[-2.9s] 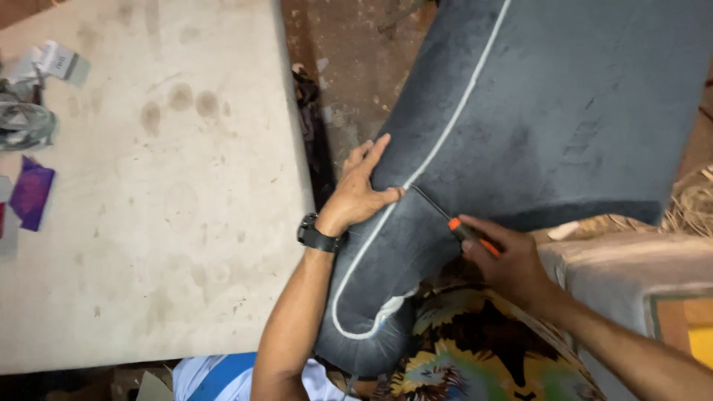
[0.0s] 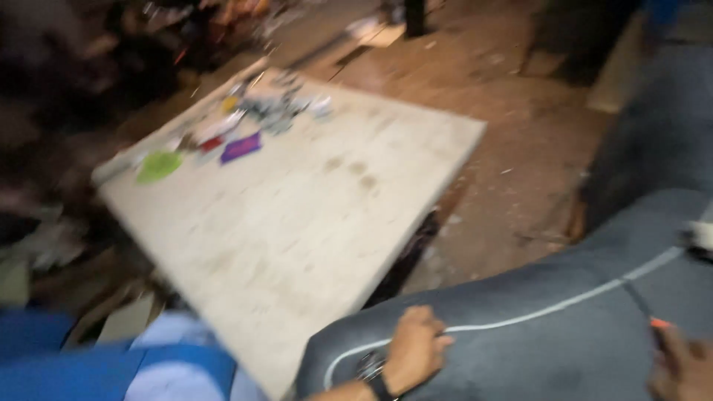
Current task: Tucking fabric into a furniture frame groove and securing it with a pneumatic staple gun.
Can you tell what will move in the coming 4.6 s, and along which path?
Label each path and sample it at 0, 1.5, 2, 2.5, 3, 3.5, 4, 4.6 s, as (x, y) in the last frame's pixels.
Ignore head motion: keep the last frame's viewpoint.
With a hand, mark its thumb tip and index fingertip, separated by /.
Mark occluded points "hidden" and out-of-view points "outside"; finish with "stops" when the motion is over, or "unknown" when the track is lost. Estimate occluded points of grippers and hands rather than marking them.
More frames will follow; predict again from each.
orange and black screwdriver: (660, 327) (680, 343) stops
left hand: (451, 339)/(443, 338) (451, 331)/(434, 330) (450, 331)/(433, 330) (439, 334)/(440, 330) (436, 337)/(457, 331) (430, 330)/(468, 324) (430, 331)/(453, 316) (450, 328)/(468, 297)
right hand: (655, 358)/(653, 324) outside outside outside outside outside (459, 344)/(462, 320) (477, 343)/(477, 328)

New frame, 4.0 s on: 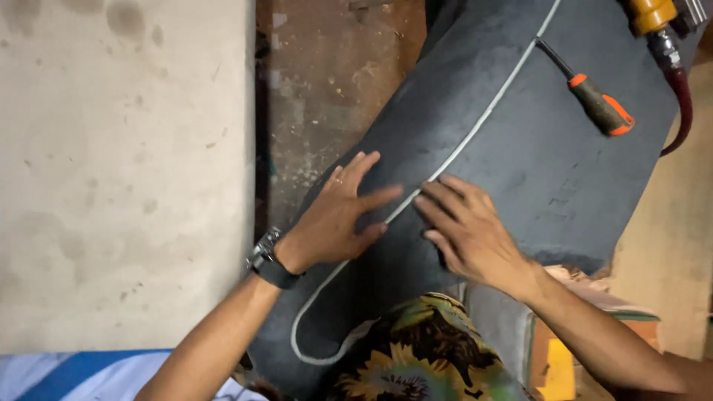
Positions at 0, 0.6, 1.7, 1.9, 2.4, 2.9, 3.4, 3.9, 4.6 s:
orange and black screwdriver: (587, 92) (587, 92) (578, 87) (571, 82) (444, 271) (435, 289) (434, 287) (419, 281) (413, 290)
left hand: (382, 228)/(399, 194) (399, 209)/(400, 158) (365, 250)/(349, 202) (366, 245)/(355, 197) (361, 246)/(358, 197) (354, 244)/(354, 191) (359, 247)/(359, 194) (358, 247)/(357, 194) (363, 253)/(361, 193)
right hand: (429, 232)/(418, 201) (435, 210)/(426, 190) (560, 115)/(595, 83) (566, 112)/(573, 91) (467, 291)/(448, 262) (445, 308)/(439, 273) (444, 313)/(432, 279) (450, 311)/(419, 279) (420, 310)/(417, 286)

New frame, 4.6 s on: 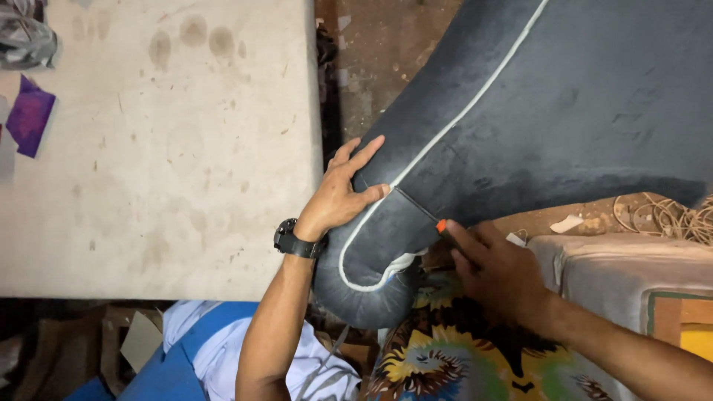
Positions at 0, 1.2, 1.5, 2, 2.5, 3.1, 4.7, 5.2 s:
orange and black screwdriver: (447, 231) outside (657, 5) stops
pneumatic staple gun with padded head: hidden hidden hidden hidden hidden hidden outside (655, 75)
left hand: (389, 192)/(384, 137) (414, 181)/(390, 189) (415, 166)/(398, 189) (422, 166)/(393, 179) (430, 130)/(418, 140) (469, 201)/(451, 154) (456, 232)/(443, 187) (436, 160)/(427, 169)
right hand: (458, 251)/(449, 225) (650, 35)/outside (484, 215)/(455, 196) (499, 217)/(489, 216) (480, 221)/(492, 219) (499, 215)/(487, 217) outside (613, 122)/(648, 112)

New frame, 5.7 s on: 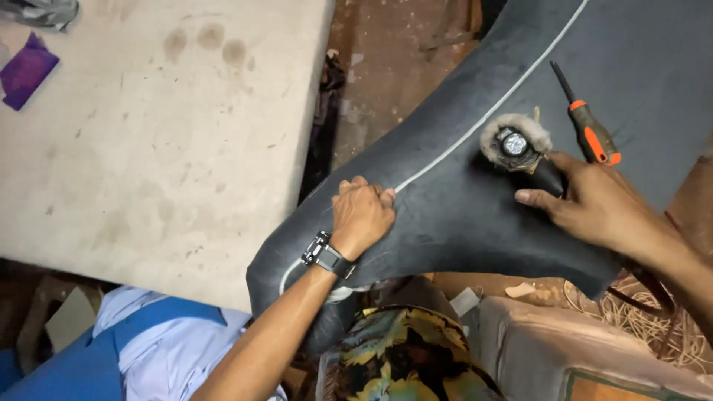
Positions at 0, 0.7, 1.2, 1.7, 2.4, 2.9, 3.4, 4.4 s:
pneumatic staple gun with padded head: (533, 162) (505, 142) (516, 150) (516, 150) (516, 150) (516, 150) (516, 150) (502, 139)
left hand: (389, 190)/(378, 205) (392, 204)/(358, 188) (388, 197)/(398, 180) (372, 204)/(395, 191) (361, 216)/(388, 199) (336, 237)/(361, 218) (355, 223)/(383, 205) (365, 218)/(395, 199)
right hand: (522, 196)/(535, 167) (471, 175)/(506, 135) (491, 254)/(472, 269) (492, 258)/(478, 273) (441, 263)/(435, 274) (443, 250)/(429, 277) unknown

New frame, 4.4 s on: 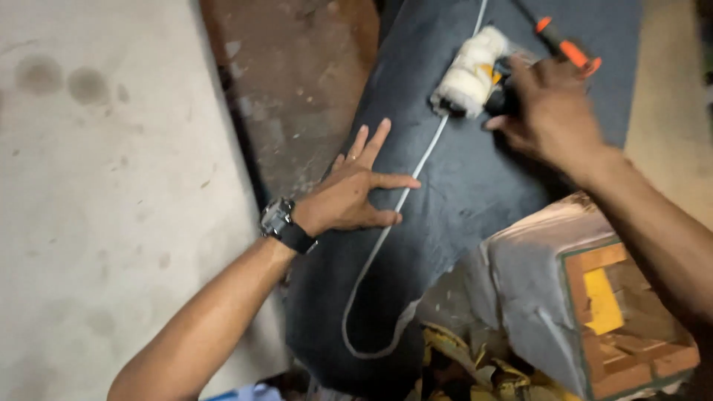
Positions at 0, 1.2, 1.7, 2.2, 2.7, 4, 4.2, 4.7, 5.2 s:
pneumatic staple gun with padded head: (492, 80) (508, 222) (501, 225) (494, 226) (492, 217) (487, 155) (482, 157) (485, 168) (477, 167)
left hand: (396, 222)/(416, 188) (390, 218)/(415, 186) (391, 218)/(415, 184) (390, 217)/(415, 185) (391, 218)/(416, 182) (487, 249)/(442, 189) (494, 248)/(442, 186) (487, 258)/(442, 191) (490, 262)/(442, 192)
right hand: (492, 123)/(514, 64) (493, 250)/(510, 247) (488, 254)/(505, 251) (478, 254)/(495, 249) (473, 241)/(502, 223) (466, 177)/(498, 186) (465, 180)/(513, 196) (469, 191)/(515, 208) (467, 193)/(486, 198)

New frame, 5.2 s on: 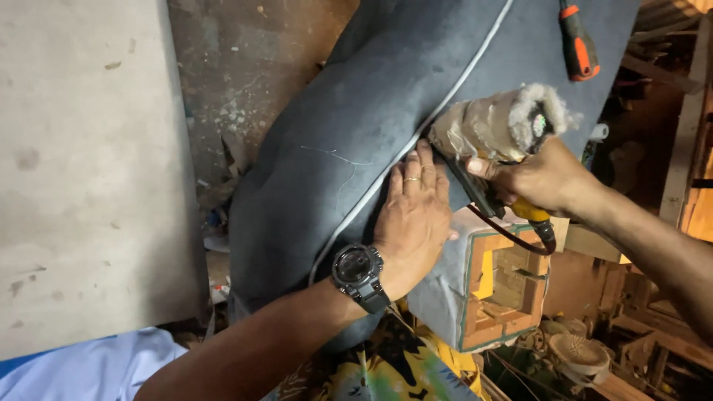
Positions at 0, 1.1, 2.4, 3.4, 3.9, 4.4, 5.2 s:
pneumatic staple gun with padded head: (499, 145) (494, 156) (646, 125) (522, 60) (517, 78) stops
left hand: (459, 240)/(436, 162) (434, 256)/(428, 179) (446, 246)/(429, 198) (343, 244)/(352, 233) (302, 252)/(304, 239) (358, 250)/(360, 227) (379, 240)/(396, 196)
right hand: (470, 169)/(482, 178) (464, 174)/(483, 182) (603, 141)/(654, 111) (498, 94)/(538, 55) (408, 233)/(403, 246) (403, 232)/(399, 252) (521, 126)/(549, 87)

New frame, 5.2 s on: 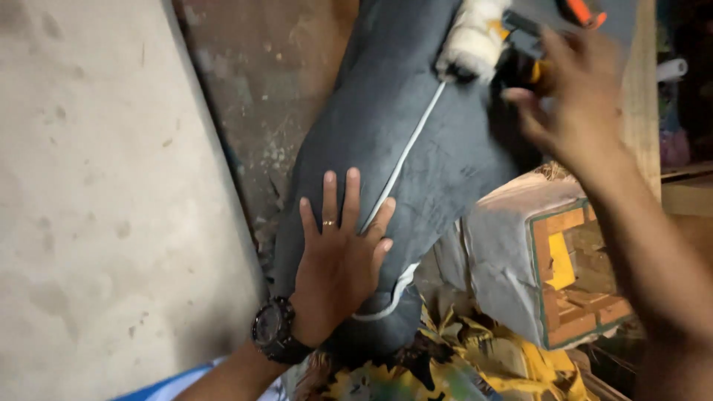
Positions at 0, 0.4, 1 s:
left hand: (389, 245)/(393, 200) (391, 249)/(388, 201) (129, 175)/(143, 162)
right hand: (513, 100)/(528, 54) (492, 85)/(495, 16) (487, 86)/(504, 27)

